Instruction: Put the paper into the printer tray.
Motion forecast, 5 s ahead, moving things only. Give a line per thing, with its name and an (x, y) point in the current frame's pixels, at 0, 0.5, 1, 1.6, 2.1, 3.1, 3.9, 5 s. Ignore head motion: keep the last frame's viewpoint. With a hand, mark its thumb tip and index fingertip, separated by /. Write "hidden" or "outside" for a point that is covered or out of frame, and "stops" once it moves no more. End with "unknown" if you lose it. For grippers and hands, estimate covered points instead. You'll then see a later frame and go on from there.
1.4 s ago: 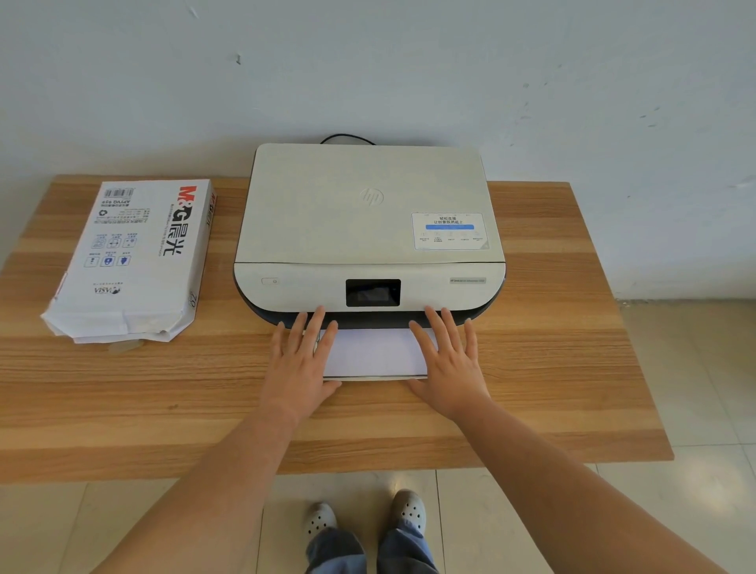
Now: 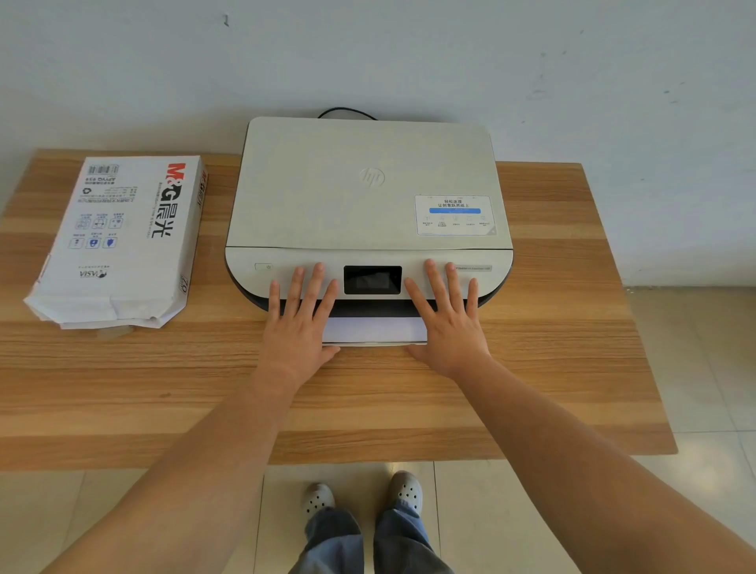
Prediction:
left hand: (337, 347)/(329, 278) (333, 346)/(330, 278) (331, 345)/(328, 278) (331, 338)/(329, 280) (331, 336)/(330, 280) (323, 329)/(328, 281) (322, 329)/(328, 277) (353, 321)/(332, 270)
right hand: (406, 347)/(413, 278) (407, 347)/(414, 278) (407, 346)/(415, 278) (407, 338)/(414, 279) (408, 335)/(413, 276) (407, 323)/(412, 276) (408, 322)/(412, 277) (410, 317)/(420, 259)

